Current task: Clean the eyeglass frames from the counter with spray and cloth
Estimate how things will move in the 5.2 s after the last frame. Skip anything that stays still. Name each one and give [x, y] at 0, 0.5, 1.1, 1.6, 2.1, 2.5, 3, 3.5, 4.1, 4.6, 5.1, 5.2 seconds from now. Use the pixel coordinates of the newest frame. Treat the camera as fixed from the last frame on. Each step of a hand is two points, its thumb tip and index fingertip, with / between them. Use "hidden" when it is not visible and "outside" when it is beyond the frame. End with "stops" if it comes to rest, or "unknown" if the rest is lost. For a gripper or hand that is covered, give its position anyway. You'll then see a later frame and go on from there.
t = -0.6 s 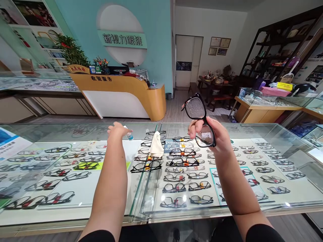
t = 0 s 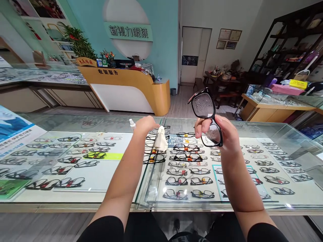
black-framed eyeglasses: [207, 119] [207, 119] [209, 119] [209, 119] [203, 117] [202, 111] [198, 112] [202, 109] stops
beige cleaning cloth: [160, 139] [161, 139] [164, 120] [177, 131] [182, 131] [195, 135] stops
left hand: [159, 127]/[154, 128] [161, 134]/[158, 131] [164, 114]/[165, 112] [180, 112]/[174, 119] [181, 110]/[177, 120] [190, 114]/[189, 120] [197, 119]/[196, 129] [203, 124]/[200, 119] [200, 121]/[199, 128] [204, 127]/[199, 127] [204, 126]/[200, 127] [204, 126]/[200, 123]
right hand: [215, 116]/[204, 132] [214, 115]/[203, 132] [216, 115]/[206, 133] [217, 115]/[205, 134] [209, 112]/[195, 127] [206, 110]/[192, 116] [201, 110]/[187, 115] [206, 108]/[192, 112] [208, 108]/[194, 114] [208, 108]/[193, 114] stops

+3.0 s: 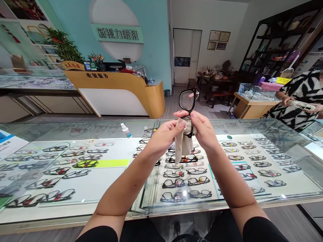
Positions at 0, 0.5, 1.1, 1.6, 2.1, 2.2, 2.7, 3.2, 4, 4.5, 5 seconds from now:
left hand: [187, 121]/[188, 130] [194, 125]/[191, 120] [190, 122]/[190, 129] [194, 127]/[190, 128] [194, 127]/[191, 128] [194, 127]/[192, 124] [190, 126]/[188, 122] [195, 134]/[191, 129] [195, 130]/[189, 130] [196, 131]/[191, 130] [195, 133]/[188, 134]
right hand: [191, 111]/[178, 117] [195, 109]/[182, 114] [197, 108]/[184, 115] [197, 109]/[183, 116] [197, 111]/[184, 115] [196, 111]/[183, 115] [194, 112]/[181, 116] [196, 111]/[182, 116] [194, 114]/[180, 119] stops

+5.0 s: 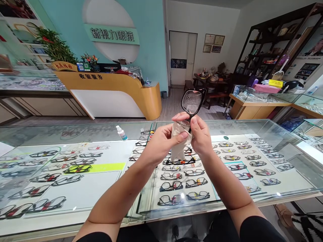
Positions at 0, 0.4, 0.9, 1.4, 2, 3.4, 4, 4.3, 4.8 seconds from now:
black-framed eyeglasses: [188, 115] [188, 116] [186, 117] [185, 118] [188, 115] [186, 117] [177, 125] [177, 126] [176, 128]
beige cleaning cloth: [179, 141] [179, 142] [179, 144] [180, 147] [180, 139] [180, 143] [164, 131] stops
left hand: [192, 135]/[185, 136] [191, 131]/[185, 131] [190, 130]/[184, 135] [179, 123]/[184, 130] [193, 132]/[188, 127] [176, 119]/[183, 125] [157, 105]/[168, 115] [170, 115]/[170, 124] [180, 126]/[175, 125]
right hand: [192, 118]/[179, 122] [191, 118]/[178, 122] [191, 120]/[172, 126] [187, 123]/[169, 129] [191, 114]/[180, 119] [188, 117]/[173, 119] [179, 123]/[170, 134] [177, 126]/[169, 138] [178, 127]/[170, 141]

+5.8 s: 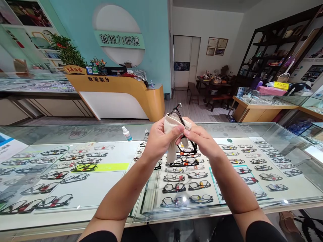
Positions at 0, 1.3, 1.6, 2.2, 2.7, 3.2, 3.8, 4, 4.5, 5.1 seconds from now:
left hand: [186, 126]/[178, 131] [170, 115]/[170, 137] [171, 114]/[173, 132] [182, 123]/[180, 126] [186, 124]/[179, 126] [172, 116]/[170, 132] [174, 115]/[172, 129] [178, 118]/[175, 126] [187, 125]/[180, 125] [176, 119]/[177, 128]
right hand: [182, 131]/[176, 147] [178, 141]/[171, 152] [181, 135]/[176, 149] [187, 126]/[181, 142] [183, 129]/[178, 145] [178, 134]/[173, 151] [180, 132]/[176, 148] [181, 131]/[178, 146] [184, 128]/[180, 144] [185, 129]/[182, 146]

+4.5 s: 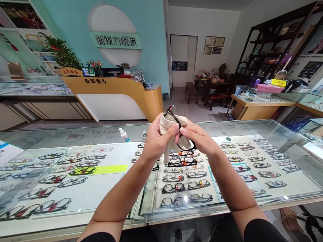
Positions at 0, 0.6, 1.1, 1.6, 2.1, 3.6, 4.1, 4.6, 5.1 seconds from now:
black-framed eyeglasses: [180, 129] [180, 131] [179, 129] [178, 128] [186, 122] [171, 111] [175, 111] stops
beige cleaning cloth: [169, 134] [167, 138] [166, 135] [165, 135] [151, 141] [144, 133] [150, 132] stops
left hand: [182, 125]/[175, 126] [170, 119]/[172, 128] [182, 126]/[175, 126] [163, 111]/[167, 120] [155, 111]/[152, 129] [163, 120]/[142, 101] [169, 119]/[151, 104] stops
right hand: [178, 129]/[176, 144] [180, 129]/[178, 146] [178, 128]/[176, 144] [181, 123]/[174, 138] [190, 118]/[182, 134] [189, 125]/[199, 101] [190, 120]/[198, 103] [192, 119]/[199, 104] [189, 119]/[193, 106]

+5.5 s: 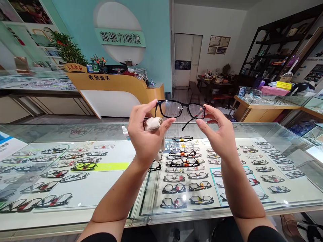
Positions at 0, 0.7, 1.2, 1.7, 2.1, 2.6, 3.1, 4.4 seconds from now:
right hand: [196, 120]/[201, 106] [198, 120]/[204, 104] [199, 119]/[206, 103] [199, 119]/[207, 103] [200, 119]/[207, 103] [199, 119]/[204, 104] [199, 120]/[204, 103] [202, 119]/[211, 102]

